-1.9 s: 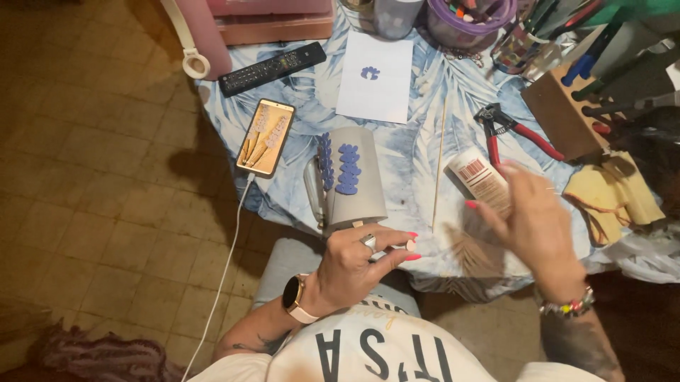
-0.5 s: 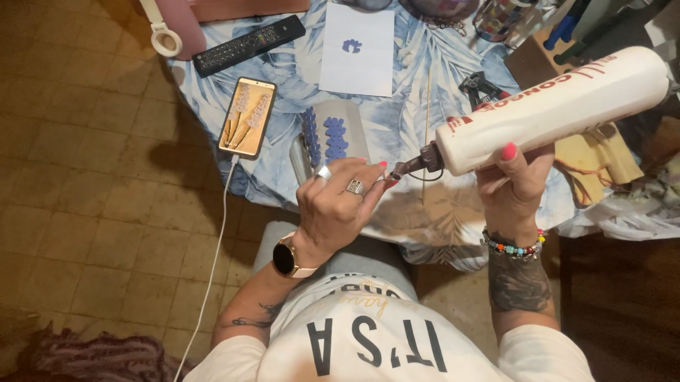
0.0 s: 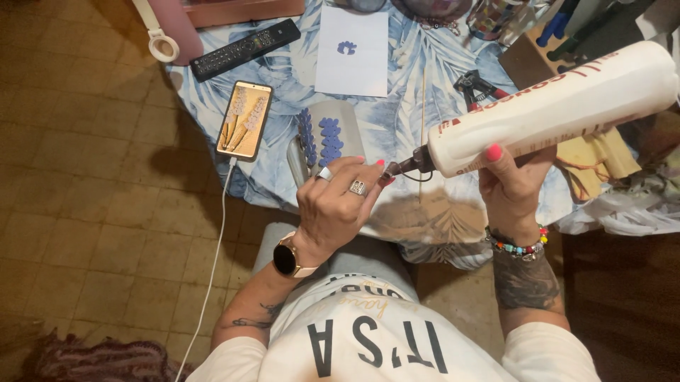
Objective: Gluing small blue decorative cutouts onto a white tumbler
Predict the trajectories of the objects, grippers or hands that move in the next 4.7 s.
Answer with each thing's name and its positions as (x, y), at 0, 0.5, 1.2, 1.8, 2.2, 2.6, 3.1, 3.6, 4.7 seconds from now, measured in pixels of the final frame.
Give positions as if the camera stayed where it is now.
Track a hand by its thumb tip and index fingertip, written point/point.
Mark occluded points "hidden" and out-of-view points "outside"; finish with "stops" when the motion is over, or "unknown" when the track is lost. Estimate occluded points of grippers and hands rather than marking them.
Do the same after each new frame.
white glue bottle with dark nozzle: (544, 112) (553, 121) (488, 120) (472, 149) stops
small blue petal cutout: (386, 173) (386, 178) (385, 194) (394, 219) hidden hidden hidden hidden (327, 87)
left hand: (381, 170)/(378, 171) (388, 174)/(377, 180) (391, 202)/(381, 191) (391, 217)/(395, 215) (392, 209)/(388, 210) (395, 220)/(390, 215) (386, 207)/(383, 204) (382, 203)/(383, 200) (275, 154)/(288, 135)
right hand: (492, 146)/(525, 103) (491, 155)/(542, 114) (481, 155)/(499, 119) (384, 218)/(395, 218) (384, 219)/(383, 215) (381, 221)/(381, 219) (360, 207)/(370, 201) (349, 200)/(360, 194) (326, 93)/(327, 84)

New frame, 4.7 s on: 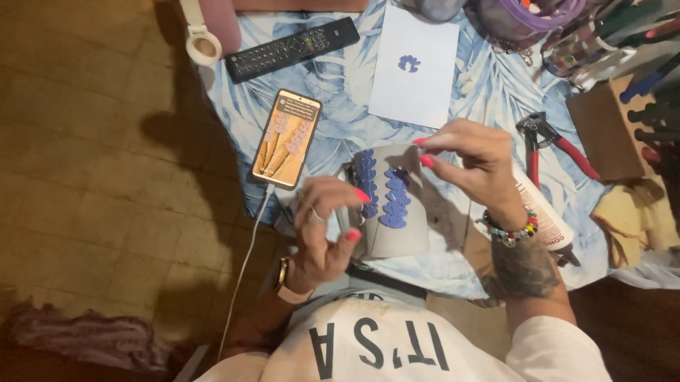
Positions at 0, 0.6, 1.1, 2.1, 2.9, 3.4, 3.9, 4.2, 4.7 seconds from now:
small blue petal cutout: (419, 152) (399, 157) stops
left hand: (359, 240)/(367, 204) (371, 202)/(372, 160) (377, 200)/(377, 163) (399, 202)/(392, 161) stops
right hand: (417, 157)/(419, 148) (403, 165)/(396, 153) stops

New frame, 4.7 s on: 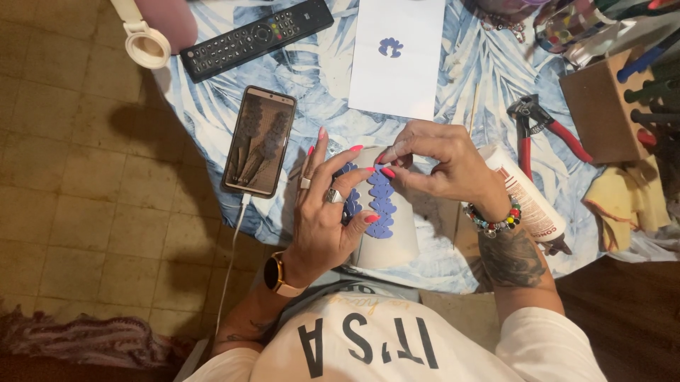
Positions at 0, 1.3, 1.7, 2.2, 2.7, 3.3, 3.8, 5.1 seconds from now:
left hand: (382, 219)/(373, 173) (384, 218)/(375, 172) (382, 217)/(374, 172) (383, 216)/(373, 171) (380, 215)/(373, 172) (381, 216)/(373, 172) (382, 215)/(373, 172) (368, 242)/(358, 172)
right hand: (388, 168)/(382, 159) (390, 169)/(382, 158) (389, 169)/(383, 158) (389, 169)/(384, 160) (387, 169)/(384, 160) (388, 169)/(383, 160) (387, 169)/(385, 160) (427, 164)/(427, 145)

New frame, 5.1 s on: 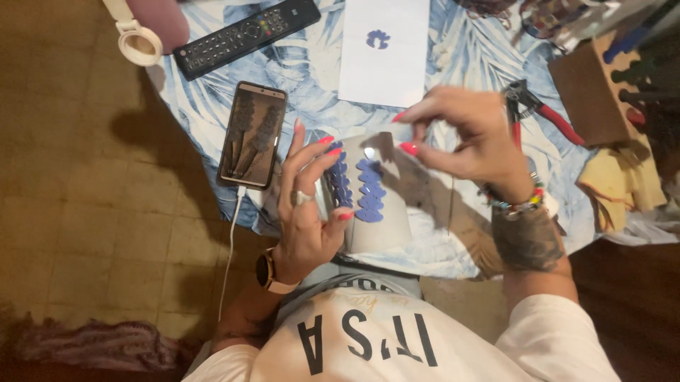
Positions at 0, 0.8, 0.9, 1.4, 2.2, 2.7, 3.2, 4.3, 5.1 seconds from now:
left hand: (350, 219)/(341, 156) (530, 309)/(551, 292) (533, 313)/(554, 303) outside (306, 180)/(338, 172) (330, 205)/(336, 169) (317, 213)/(314, 172) (314, 197)/(317, 165) (316, 207)/(320, 165)
right hand: (409, 147)/(407, 128) (572, 320)/(566, 308) (580, 341)/(572, 329) (561, 342)/(545, 331) (442, 161)/(436, 155) (477, 147)/(475, 138) (486, 100)/(478, 96) (421, 54)/(411, 41) (449, 73)/(446, 67)

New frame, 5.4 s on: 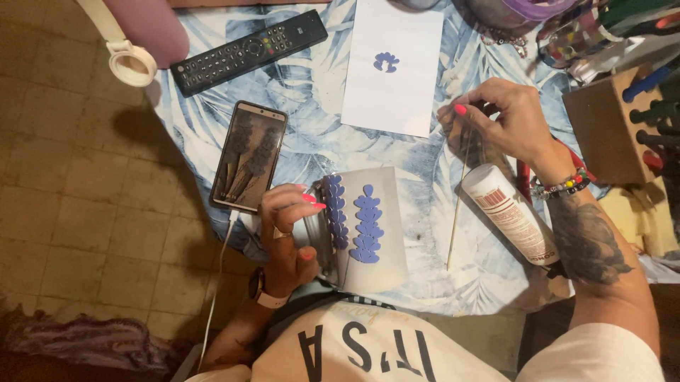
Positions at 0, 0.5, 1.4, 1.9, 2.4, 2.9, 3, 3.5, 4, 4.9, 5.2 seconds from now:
white glue bottle with dark nozzle: (512, 218) (512, 218) (512, 218) (512, 218) (512, 218) (512, 218) (512, 218) (512, 218) (517, 217) (676, 303) (676, 302)
small blue petal cutout: hidden hidden hidden (388, 69) (413, 145) outside outside (471, 375) (451, 349) (467, 354) (470, 357)
left hand: (307, 260)/(320, 208) (300, 255)/(314, 211) (299, 251)/(316, 211) (298, 251)/(316, 210) (337, 276)/(332, 247) (447, 381)/(442, 367) outside/(448, 372) outside/(466, 375) (452, 359)/(439, 348) (461, 352)/(444, 357) (463, 356)/(451, 358)
right hand: (460, 106)/(460, 100) (413, 82)/(407, 75) (381, 74)/(389, 71) (381, 72)/(388, 72) (419, 153)/(426, 158) outside outside (510, 367)/(513, 358) (516, 253)/(547, 238) (644, 366)/(660, 290) (634, 357)/(662, 292)

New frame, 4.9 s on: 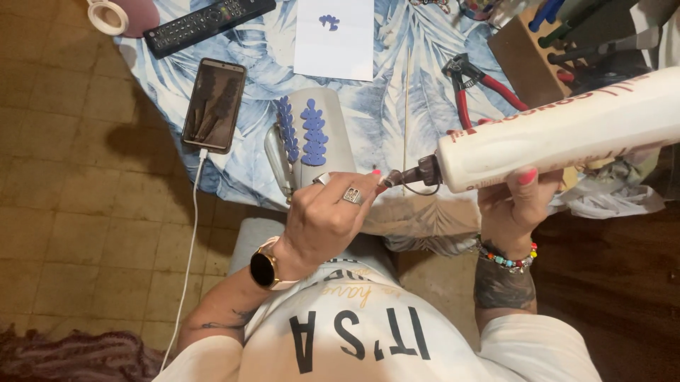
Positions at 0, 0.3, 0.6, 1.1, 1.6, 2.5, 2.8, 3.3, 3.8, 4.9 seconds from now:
white glue bottle with dark nozzle: (558, 134) (559, 135) (562, 148) (563, 151) (564, 98) (451, 133) stops
small blue petal cutout: (384, 181) (386, 184) (386, 186) (386, 187) (391, 193) (312, 124) (298, 113) (325, 92) (289, 89) (286, 86)
left hand: (378, 180)/(367, 189) (380, 183)/(372, 188) (379, 182)/(374, 188) (379, 183)/(377, 189) (388, 201)/(383, 197) (304, 121)/(308, 148) (292, 112)/(291, 134) (249, 84)/(262, 79) (281, 124)/(278, 73) (293, 125)/(287, 75)
right hand: (526, 168)/(540, 122) (523, 171)/(545, 126) (525, 185)/(569, 144) (524, 186)/(575, 148) (505, 143)/(550, 98) (327, 131)/(323, 125) (306, 115)/(302, 114) (338, 95)/(339, 96) (299, 93)/(302, 87) (333, 84)/(326, 82)

